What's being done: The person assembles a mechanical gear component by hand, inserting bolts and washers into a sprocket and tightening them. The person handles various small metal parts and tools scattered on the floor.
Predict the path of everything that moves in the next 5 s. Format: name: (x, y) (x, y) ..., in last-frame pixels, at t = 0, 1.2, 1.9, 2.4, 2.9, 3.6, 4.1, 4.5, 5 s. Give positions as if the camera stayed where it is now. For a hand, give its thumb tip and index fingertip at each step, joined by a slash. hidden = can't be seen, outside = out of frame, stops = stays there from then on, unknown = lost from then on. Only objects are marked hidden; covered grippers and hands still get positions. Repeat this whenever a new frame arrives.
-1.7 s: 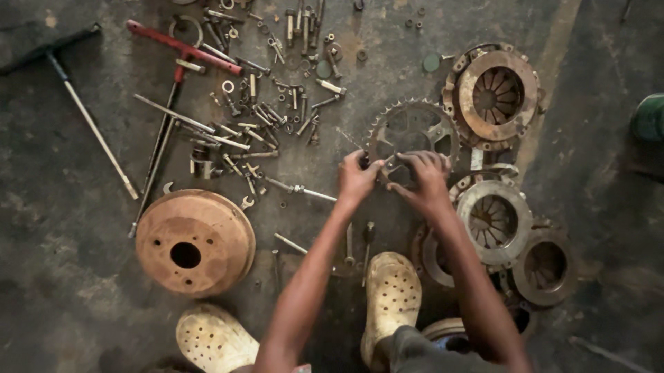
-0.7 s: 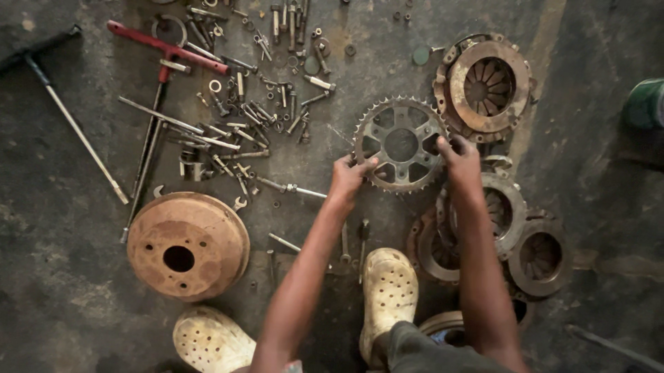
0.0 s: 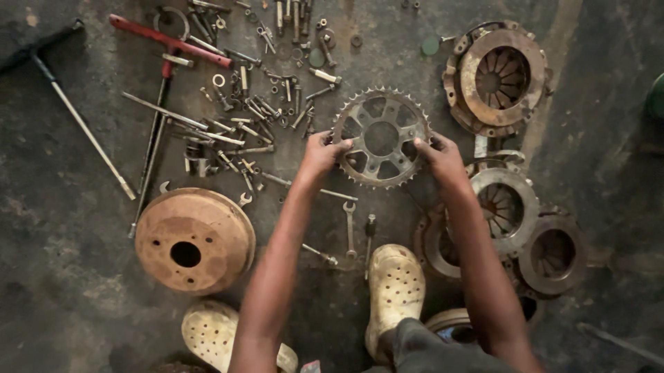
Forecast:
thin dark rod: (368, 253) (368, 253) (343, 237) (311, 201) (326, 228) (336, 240) stops
dark metal bushing: (370, 226) (370, 226) (359, 262) (351, 257) (341, 252) (335, 239) (352, 232) (387, 197) (387, 195)
steel bolt: hidden hidden hidden hidden hidden hidden (264, 101) (290, 140) (314, 173)
left hand: (349, 141)/(349, 143) (330, 135)/(325, 148) (270, 82)/(260, 87) (294, 105)/(285, 100) (272, 88)/(266, 74) (257, 90)/(271, 82) (247, 100)/(252, 86) (291, 134)/(284, 121) (301, 173)/(310, 158)
right hand: (417, 142)/(412, 135) (388, 219)/(394, 202) (361, 265)/(346, 246) (331, 221)/(333, 210) (338, 264)/(336, 243) (338, 256)/(330, 231) (353, 244)/(350, 222) (382, 210)/(384, 191) (383, 207)/(385, 188)

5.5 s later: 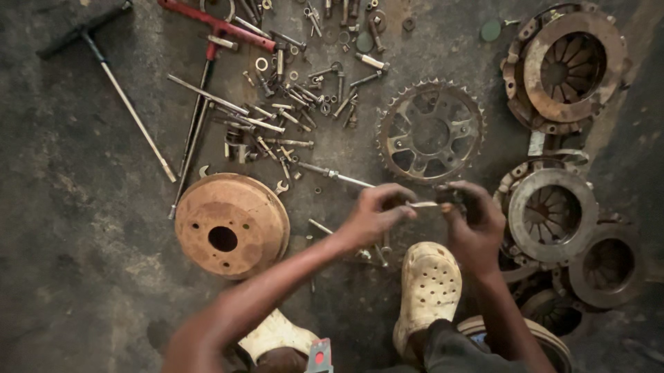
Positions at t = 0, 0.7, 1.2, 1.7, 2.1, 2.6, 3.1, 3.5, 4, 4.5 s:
dark metal bushing: (446, 196) (449, 204) (447, 200) (428, 195) (428, 194) (426, 194) (424, 194) hidden hidden hidden
steel bolt: (421, 205) (435, 207) hidden hidden hidden hidden hidden hidden hidden hidden
left hand: (410, 210)/(413, 199) (434, 221)/(439, 186) (412, 198)/(412, 198) (383, 152)/(393, 149) (382, 145)/(383, 140) (383, 134)/(387, 136) (391, 131)/(396, 132) (392, 131)/(397, 129) (391, 130)/(399, 131) (395, 134)/(401, 132)
right hand: (445, 204)/(452, 188) (439, 216)/(439, 195) (442, 209)/(443, 195) (427, 201)/(431, 189) (423, 200)/(429, 188) (419, 199)/(428, 189) (419, 198)/(424, 189) (431, 177)/(436, 174) (442, 167)/(447, 160) (440, 168)/(449, 160)

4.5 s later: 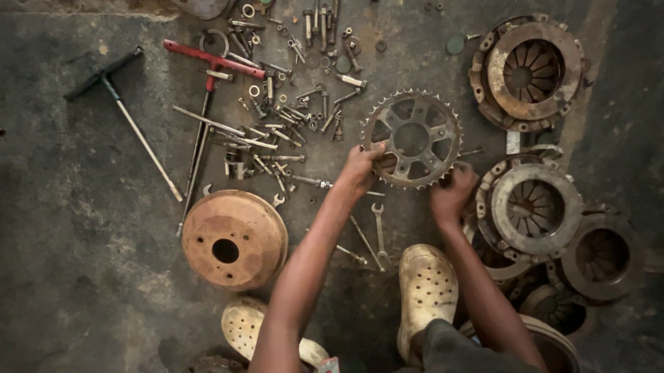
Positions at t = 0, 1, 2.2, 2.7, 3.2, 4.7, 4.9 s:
rusty brake drum: (234, 240) (234, 240) (234, 240) (234, 240) (234, 240) (188, 260) (190, 259)
left hand: (385, 144)/(391, 143) (384, 151)/(380, 144) (313, 130)/(313, 139) (266, 130)/(265, 133) (287, 131)/(285, 127) (184, 238)/(164, 231) (183, 232)/(168, 219)
right hand: (430, 173)/(439, 165) (448, 171)/(464, 153) (461, 184)/(460, 168) (360, 264)/(358, 250) (368, 252)/(369, 238) (408, 198)/(405, 187) (405, 206)/(404, 196)

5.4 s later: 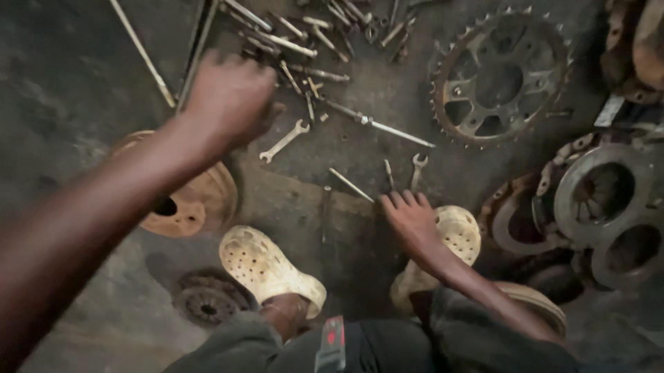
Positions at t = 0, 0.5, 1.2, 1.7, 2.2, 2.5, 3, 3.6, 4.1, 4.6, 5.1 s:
short silver rod with nut: (354, 186) (381, 197) (361, 187) (331, 168) (376, 210) (378, 211) (380, 210) stops
small brass fitting: hidden hidden (333, 173) (341, 175) (347, 177) (347, 177) hidden hidden hidden (391, 208) (549, 180)
left hand: (274, 111)/(261, 84) (369, 8)/(347, 5) (356, 41)/(347, 43) (381, 66)/(392, 48) (357, 44)/(354, 30) (346, 36)/(341, 24) (330, 38)/(317, 36) (391, 18)/outside outside (397, 4)/outside (474, 125)/(488, 110)
right hand: (393, 217)/(384, 196) (406, 226)/(407, 212) (385, 217)/(390, 192) (370, 201)/(358, 175) (391, 234)/(386, 234) (402, 229)/(404, 224) (366, 189)/(342, 162) (404, 204)/(395, 189) (392, 211)/(382, 196) (392, 209)/(384, 201) (535, 190)/(568, 178)

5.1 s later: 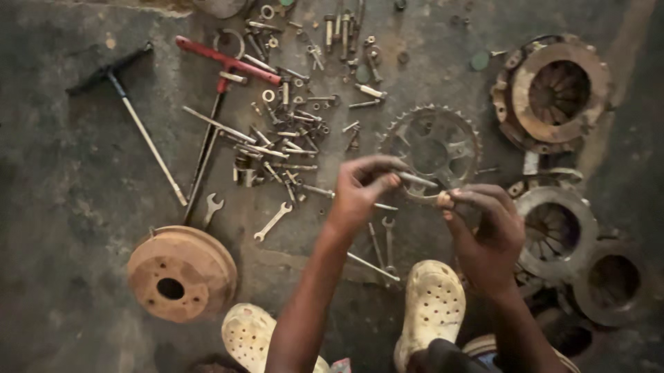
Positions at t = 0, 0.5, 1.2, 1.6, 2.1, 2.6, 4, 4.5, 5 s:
small brass fitting: (444, 200) (436, 211) (477, 189) (483, 178) (458, 181) (441, 206) (419, 207) (410, 206) (404, 213)
dark grey bolt: (417, 180) (448, 214) (329, 140) (331, 147) (331, 147) (331, 147) hidden hidden hidden
left hand: (396, 176)/(402, 164) (423, 208)/(433, 200) (332, 148)/(324, 142) (339, 50)/(320, 23) (324, 45)/(317, 28) (319, 83)/(310, 65) (339, 151)/(339, 141) (313, 117)/(300, 94) (297, 134)/(288, 142)
right hand: (445, 211)/(457, 196) (437, 221)/(447, 205) (481, 190)/(482, 182) (488, 176)/(482, 176) (460, 179)/(455, 179) (448, 204)/(440, 203) (424, 208)/(418, 201) (415, 208)/(408, 201) (409, 215)/(403, 208)

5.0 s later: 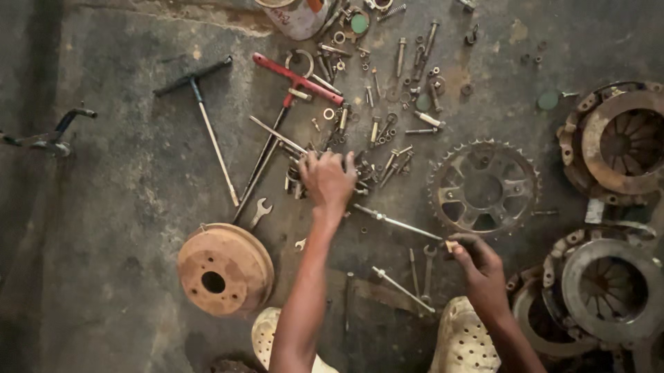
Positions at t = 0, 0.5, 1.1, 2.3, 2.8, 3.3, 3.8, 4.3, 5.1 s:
small brass fitting: (451, 246) (437, 249) (437, 252) (475, 260) (476, 253) hidden hidden hidden hidden
slim silver bolt: hidden hidden hidden hidden hidden hidden hidden (310, 237) (334, 236)
left hand: (351, 154)/(341, 160) (304, 132)/(295, 127) (337, 65)/(323, 52) (474, 275)/(470, 248) (468, 264)/(461, 241) (302, 176)/(294, 161) (302, 176)/(308, 164) (301, 239)/(308, 230) (326, 239)/(332, 232)
right hand: (456, 249)/(450, 240) (441, 250)/(434, 243) (441, 254)/(435, 247) (480, 260)/(477, 255) (490, 254)/(475, 253) (408, 281)/(411, 266) (397, 281)/(402, 264) (409, 288)/(412, 260) (407, 274)/(416, 265)

